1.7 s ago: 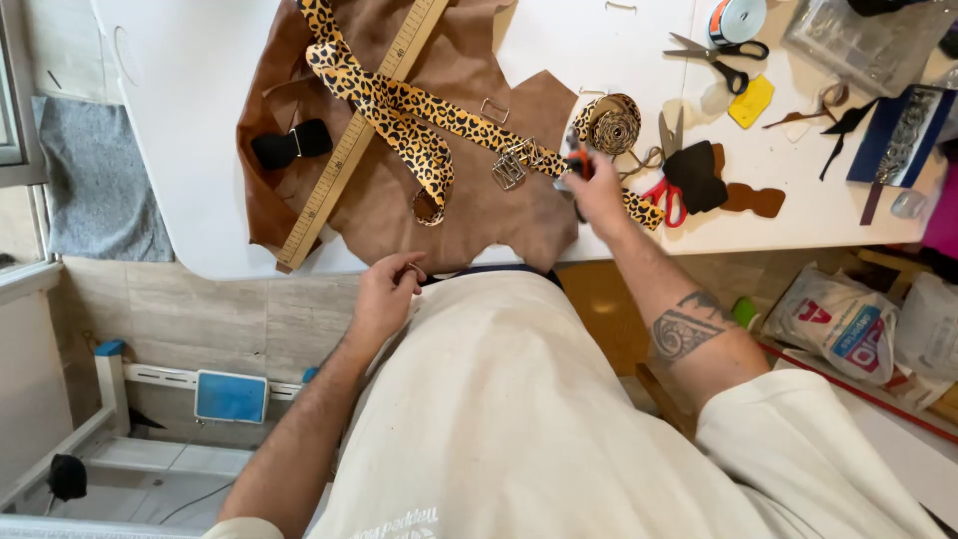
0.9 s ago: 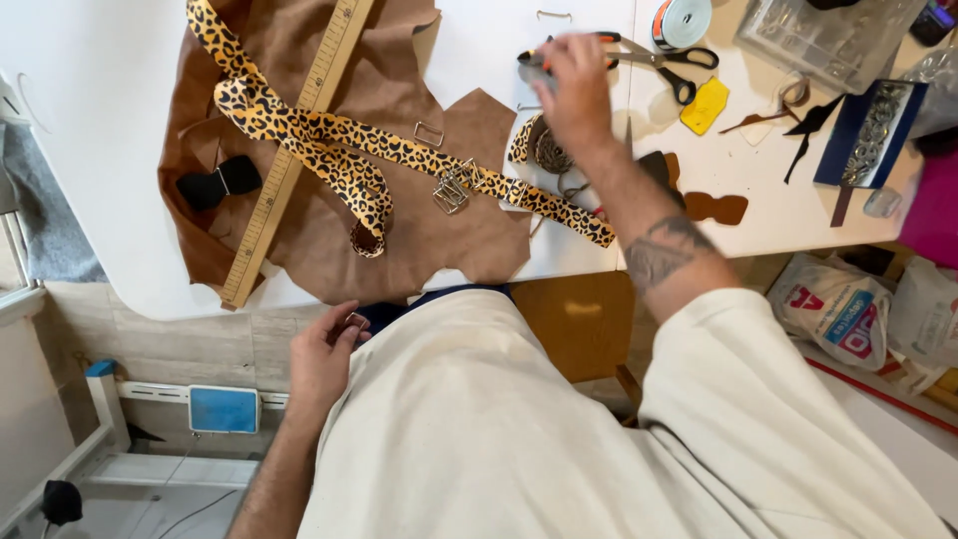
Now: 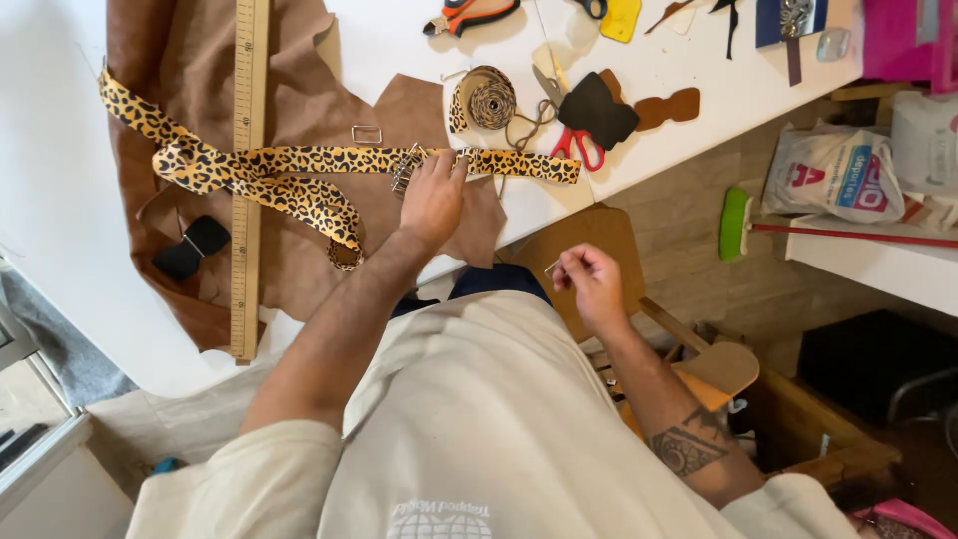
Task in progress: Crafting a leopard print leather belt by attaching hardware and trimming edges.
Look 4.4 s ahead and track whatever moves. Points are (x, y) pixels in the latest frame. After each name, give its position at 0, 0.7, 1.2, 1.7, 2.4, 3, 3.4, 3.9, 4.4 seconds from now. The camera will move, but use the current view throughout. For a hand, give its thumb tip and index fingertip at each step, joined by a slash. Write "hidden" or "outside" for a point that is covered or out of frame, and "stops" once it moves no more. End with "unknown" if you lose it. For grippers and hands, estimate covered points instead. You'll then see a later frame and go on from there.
leopard print strap: (352, 159) (322, 175) (316, 210) (324, 228) (329, 217) (342, 213) (343, 218) (339, 212) (332, 205)
rectangular metal ring: (555, 269) (535, 259) (466, 249) hidden hidden hidden hidden hidden hidden
left hand: (458, 187)/(464, 157) (418, 217)/(425, 219) (387, 266)/(398, 269) (390, 285)/(407, 279) (398, 282)/(403, 255) (385, 249)/(383, 250) (407, 256)/(405, 260) (382, 242)/(387, 243) (481, 264)/(469, 219)
right hand: (566, 253)/(560, 264) (540, 250)/(536, 256) (453, 242)/(456, 250) (416, 273)/(409, 269) (478, 232)/(474, 228) (582, 175)/(584, 181) (605, 203)/(607, 207) (517, 219)/(515, 213) (508, 217)/(509, 219)

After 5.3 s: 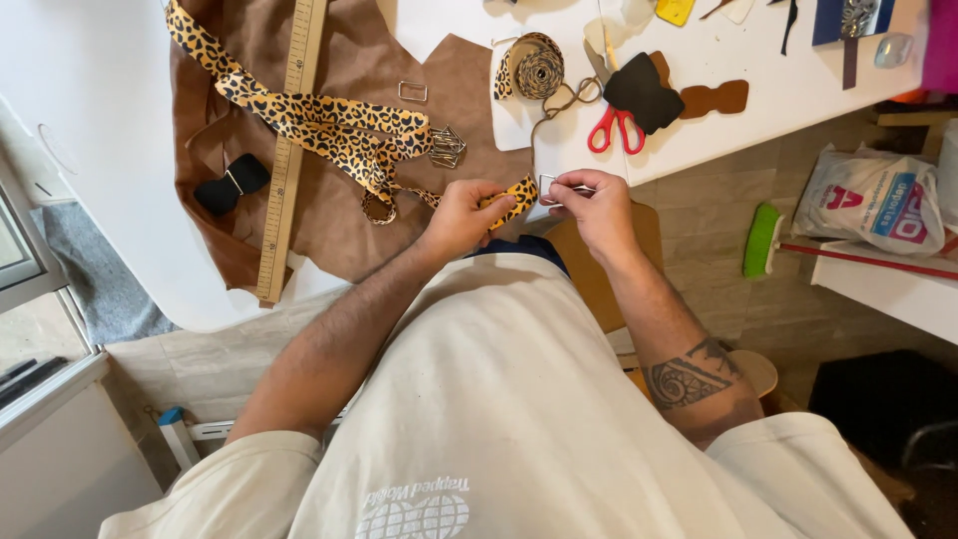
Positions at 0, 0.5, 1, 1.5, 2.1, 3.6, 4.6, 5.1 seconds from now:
rectangular metal ring: (549, 189) (548, 186) (544, 175) (540, 193) (530, 198) (528, 200) (551, 201) (539, 228)
left hand: (509, 205)/(512, 201) (502, 206)/(507, 201) (505, 200)/(507, 197) (508, 202)/(508, 202) (518, 210)/(515, 212) (527, 211)/(527, 194) (483, 199)/(483, 193) (466, 201)/(465, 195)
right hand: (552, 188)/(555, 184) (553, 191)/(557, 169) (552, 182)/(547, 180) (540, 193)/(539, 183) (531, 201)/(535, 188) (534, 201)/(532, 192) (553, 191)/(545, 182) (533, 226)/(536, 227)

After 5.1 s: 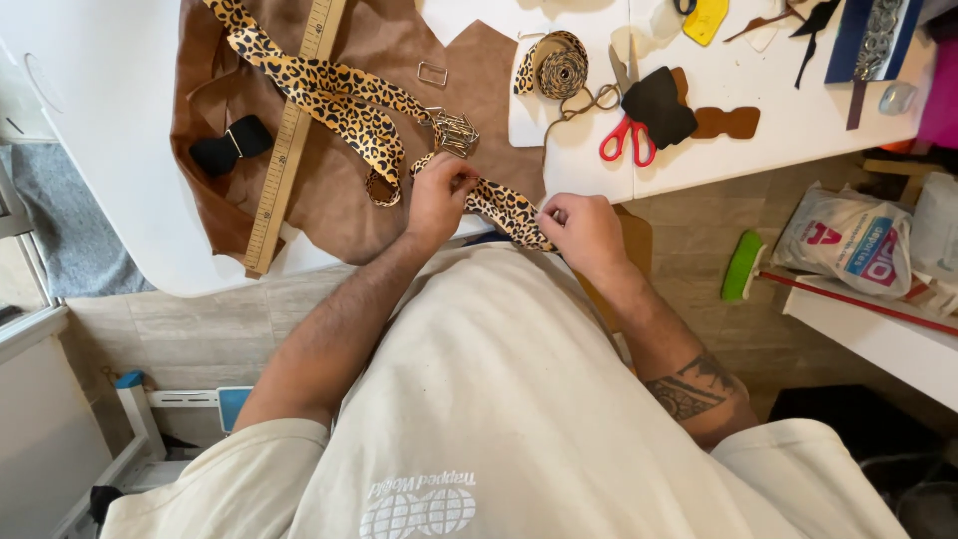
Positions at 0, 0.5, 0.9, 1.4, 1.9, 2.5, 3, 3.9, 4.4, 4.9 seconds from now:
leopard print strap: (367, 123) (354, 128) (359, 125) (353, 140) (357, 157) (410, 144) (411, 111) (385, 124) (406, 126) (430, 116)
rectangular metal ring: (549, 222) (537, 213) (534, 211) (553, 226) (571, 221) (525, 232) (531, 220) (545, 191) (564, 190) (548, 123)
left hand: (476, 185)/(476, 179) (441, 167)/(443, 158) (447, 211)/(460, 238) (447, 194)/(444, 195) (398, 182)/(393, 209) (504, 191)/(481, 180) (498, 156)/(473, 143) (456, 176)/(439, 167) (466, 182)/(452, 177) (453, 119)/(433, 114)
right hand: (544, 219)/(547, 220) (525, 218)/(530, 203) (533, 207)/(529, 205) (544, 221)/(541, 224) (560, 219)/(558, 223) (538, 237)/(539, 228) (542, 218)/(542, 211) (563, 167)/(561, 157) (567, 170)/(568, 157) (568, 143)/(571, 141)

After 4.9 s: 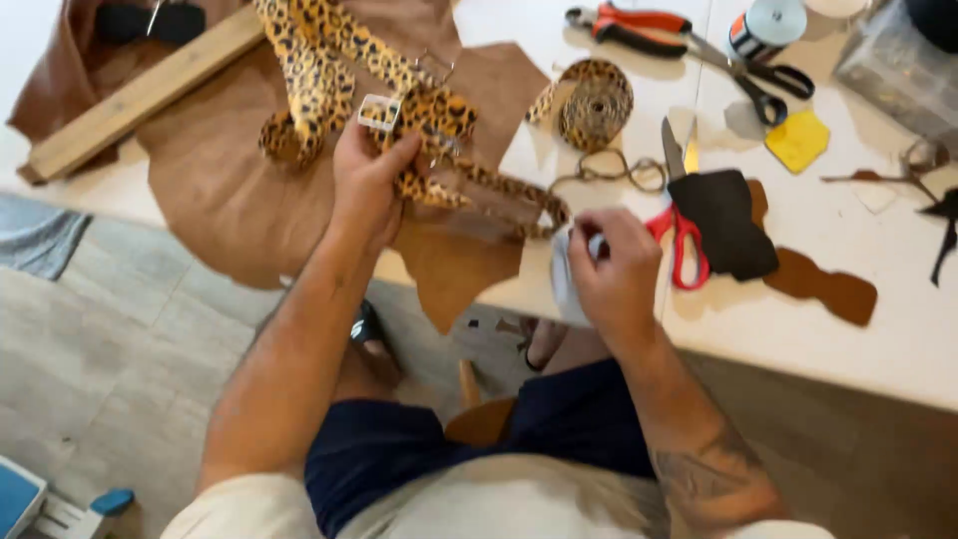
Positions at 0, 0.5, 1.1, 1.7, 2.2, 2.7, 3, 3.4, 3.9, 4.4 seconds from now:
leopard print strap: (374, 82) (300, 125) (298, 119) (308, 137) (316, 145) (329, 163) (336, 165) stops
rectangular metal ring: (555, 223) (506, 278) stops
left hand: (416, 134)/(393, 118) (455, 145)/(445, 125) (438, 125)/(451, 180) (462, 178)/(463, 158) (420, 149)/(439, 158) (461, 181)/(466, 185) (461, 189)/(462, 194) (452, 196)/(460, 199) (458, 202)/(465, 199) (464, 203)/(470, 201)
right hand: (575, 227)/(580, 225) (458, 188)/(476, 169) (444, 168)/(461, 110) (478, 176)/(483, 166) (509, 173)/(513, 160) (478, 185)/(474, 181) (469, 196)/(474, 189) (471, 198)/(478, 199) (476, 196)/(471, 192) (475, 200)/(480, 199)

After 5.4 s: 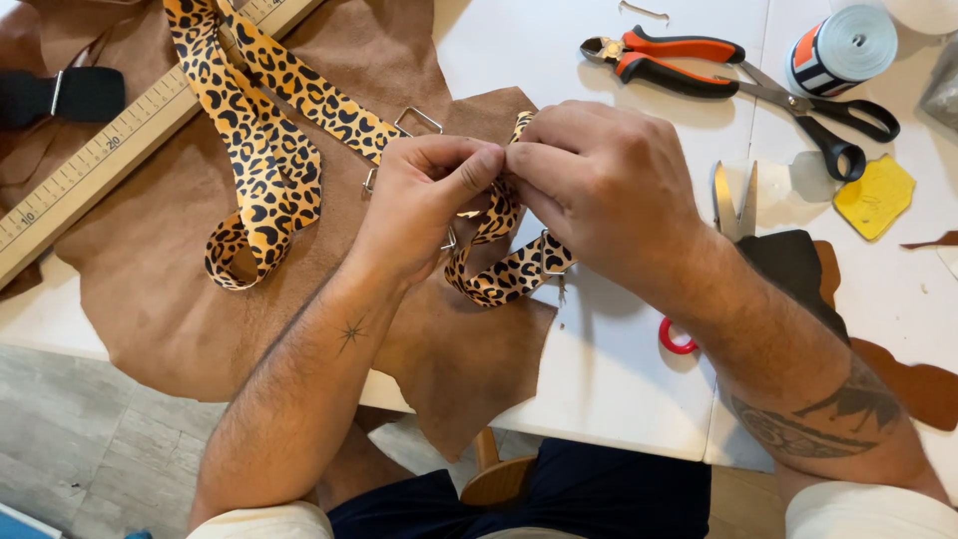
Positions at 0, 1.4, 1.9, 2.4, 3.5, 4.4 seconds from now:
left hand: (492, 160)/(505, 161) (487, 161)/(479, 141) (489, 160)/(482, 143) (482, 137)/(468, 120) (467, 133)/(447, 134) (492, 230)/(546, 145)
right hand: (517, 165)/(531, 170) (494, 170)/(493, 159) (481, 169)/(486, 155) (495, 174)/(493, 166) (500, 180)/(502, 168) (519, 186)/(523, 183)

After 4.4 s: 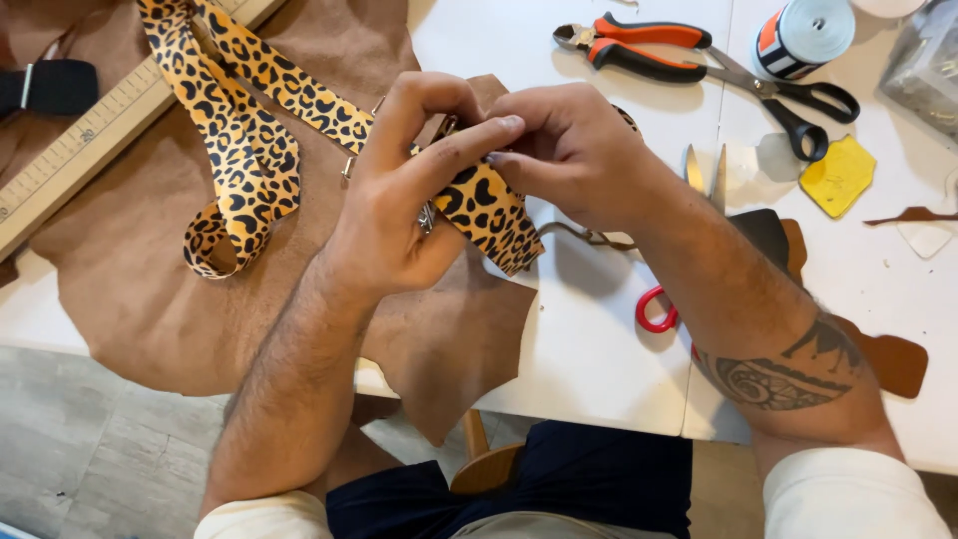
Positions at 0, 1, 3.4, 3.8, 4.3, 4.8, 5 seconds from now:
leopard print strap: (307, 99) (484, 146) (365, 232) (337, 204) (352, 233) (321, 215) (328, 236)
rectangular metal ring: hidden (516, 267) (660, 380) (672, 374) hidden hidden hidden
left hand: (471, 209)/(518, 125) (400, 67)/outside unknown
right hand: (498, 169)/(501, 165) (549, 265)/(535, 214) (657, 368)/(663, 345) (670, 366)/(676, 338) (561, 304)/(559, 295) (512, 283)/(505, 277) (565, 305)/(575, 285)

